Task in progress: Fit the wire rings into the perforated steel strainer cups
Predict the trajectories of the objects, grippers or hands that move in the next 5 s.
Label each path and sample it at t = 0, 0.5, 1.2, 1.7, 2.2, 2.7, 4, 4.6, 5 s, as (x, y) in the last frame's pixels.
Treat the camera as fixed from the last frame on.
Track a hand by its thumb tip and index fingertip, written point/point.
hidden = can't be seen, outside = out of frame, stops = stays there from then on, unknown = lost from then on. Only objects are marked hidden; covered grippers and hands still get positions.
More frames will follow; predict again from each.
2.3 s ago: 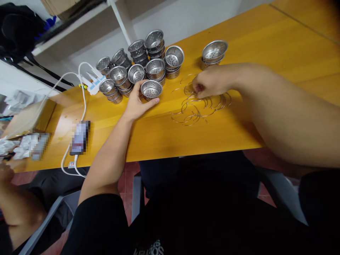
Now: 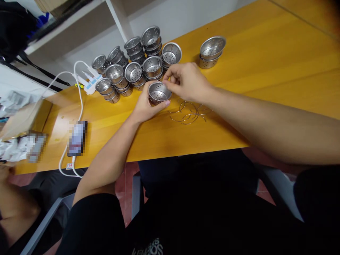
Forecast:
perforated steel strainer cup: (159, 93) (160, 94) (155, 94) (156, 95) (154, 91) (153, 91) (170, 80) (171, 77) (171, 77)
thin wire ring: (162, 84) (162, 86) (160, 91) (159, 92) hidden hidden hidden hidden hidden
left hand: (166, 108)/(159, 83) (169, 111)/(160, 83) (163, 106)/(160, 87) (166, 105)/(159, 87) (163, 104)/(153, 79) (164, 103)/(154, 79) (159, 100)/(155, 89) stops
right hand: (158, 84)/(159, 85) (155, 87)/(159, 89) (160, 96)/(167, 91) (153, 98)/(165, 92) (155, 92)/(160, 85) (163, 102)/(157, 97) (173, 87)/(176, 84) (178, 81)/(176, 70) (196, 80)/(187, 81)

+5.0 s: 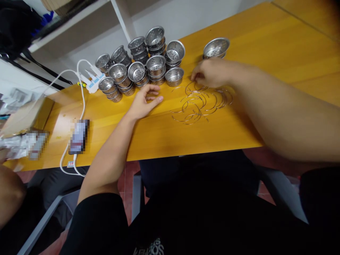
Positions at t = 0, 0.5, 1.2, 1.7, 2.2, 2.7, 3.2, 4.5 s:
perforated steel strainer cup: (216, 49) (214, 49) (188, 56) (159, 92) (156, 91) (155, 90) (151, 92) (151, 87)
thin wire ring: hidden hidden hidden hidden (189, 91) (188, 80) (185, 78) (182, 72)
left hand: (162, 100)/(159, 91) (161, 100)/(159, 91) (162, 103)/(159, 84) (163, 107)/(157, 84) (162, 104)/(154, 83) (160, 104)/(154, 83) (161, 104)/(153, 84) (157, 104)/(150, 77)
right hand: (199, 80)/(190, 82) (204, 67)/(226, 31) (181, 76)/(183, 36) (183, 89)/(179, 76) (193, 92)/(192, 93) (189, 83)/(190, 79) (185, 77)/(183, 76) (178, 71)/(178, 72)

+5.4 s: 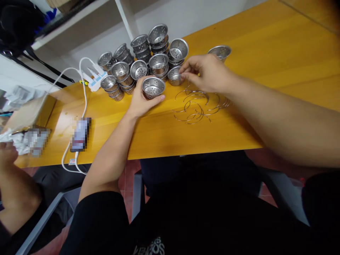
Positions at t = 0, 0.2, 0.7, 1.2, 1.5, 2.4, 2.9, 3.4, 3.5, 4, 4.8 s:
thin wire ring: (182, 76) (182, 76) (179, 76) (177, 78) (177, 78) (181, 68) (181, 70) (181, 71) (181, 70) (179, 72) (174, 74)
right hand: (181, 77)/(177, 76) (178, 76)/(180, 76) (174, 79)/(178, 77) (169, 82)/(174, 80) (173, 82)/(175, 79) (180, 70)/(183, 68) (179, 73)/(181, 72) (173, 75)/(180, 73) (173, 74)/(181, 72) (173, 75)/(179, 73) (168, 77)/(173, 75)

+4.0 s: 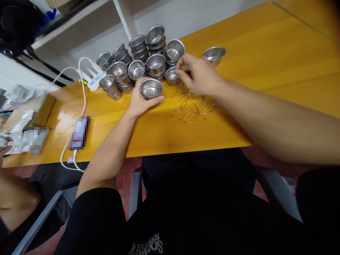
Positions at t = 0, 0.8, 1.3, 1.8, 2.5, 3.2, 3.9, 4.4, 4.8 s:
perforated steel strainer cup: (151, 89) (150, 86) (154, 87) (155, 89) (158, 88) (159, 90) (159, 89) (162, 89) (157, 90)
thin wire ring: (176, 72) (171, 74) (168, 78) (166, 80) (166, 80) (166, 81) (166, 81) (166, 82) (165, 87)
left hand: (159, 104)/(151, 81) (160, 101)/(150, 78) (160, 102)/(153, 77) (163, 105)/(156, 80) (164, 104)/(158, 79) (166, 105)/(159, 82) (166, 104)/(161, 82) (172, 104)/(163, 80) (165, 97)/(164, 86)
right hand: (170, 75)/(176, 73) (165, 76)/(170, 75) (160, 82)/(167, 80) (159, 84)/(165, 84) (158, 84)/(167, 85) (159, 83)/(168, 84) (158, 86)/(169, 85) (158, 84)/(168, 85) (161, 90)/(166, 88)

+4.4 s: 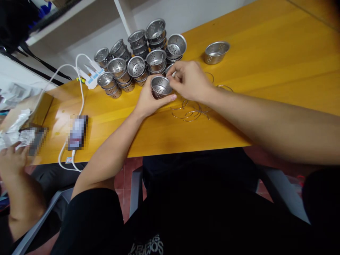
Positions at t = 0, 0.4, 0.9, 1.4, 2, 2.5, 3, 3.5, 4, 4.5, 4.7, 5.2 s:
perforated steel strainer cup: (161, 87) (157, 87) (160, 89) (159, 88) (155, 86) (155, 84) (173, 63) (173, 66) stops
perforated steel strainer cup: (217, 52) (217, 52) (217, 52) (217, 52) (217, 52) (217, 52) (217, 52) (217, 52) (212, 55) (196, 40) (165, 83) (158, 85)
thin wire ring: (166, 79) (165, 84) (163, 87) (162, 87) hidden hidden hidden hidden hidden hidden hidden hidden
left hand: (172, 102)/(162, 77) (165, 95)/(164, 83) (169, 102)/(163, 82) (170, 102)/(164, 81) (166, 98)/(159, 76) (163, 101)/(157, 74) (161, 96)/(154, 69) (160, 95)/(157, 74) (159, 95)/(157, 75) (162, 99)/(158, 73) (167, 105)/(161, 70) (163, 101)/(155, 74)
right hand: (158, 82)/(168, 82) (161, 87)/(166, 85) (158, 94)/(169, 87) (156, 95)/(166, 88) (159, 94)/(165, 90) (163, 99)/(159, 96) (177, 72)/(176, 74) (179, 73)/(174, 76) (211, 46)/(224, 20) (185, 61)/(193, 26) (166, 97)/(160, 73) (200, 90)/(205, 89)

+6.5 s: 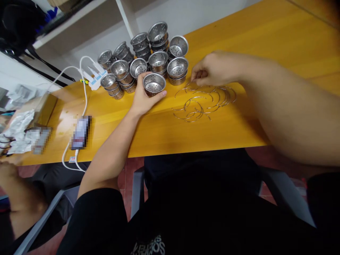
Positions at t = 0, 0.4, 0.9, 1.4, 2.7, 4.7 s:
perforated steel strainer cup: (154, 84) (155, 84) (161, 86) (163, 87) (162, 90) (101, 66)
thin wire ring: (190, 83) (189, 85) (170, 79) (168, 80) (166, 88) hidden
left hand: (162, 98)/(151, 73) (161, 98)/(154, 74) (167, 100)/(160, 78) (171, 103)/(162, 79) (169, 104)/(164, 81) (131, 84)/(126, 79)
right hand: (197, 81)/(192, 83) (195, 85)/(192, 86) (167, 84)/(174, 83) (163, 84)/(171, 84) (161, 98)/(170, 89) (178, 72)/(173, 66)

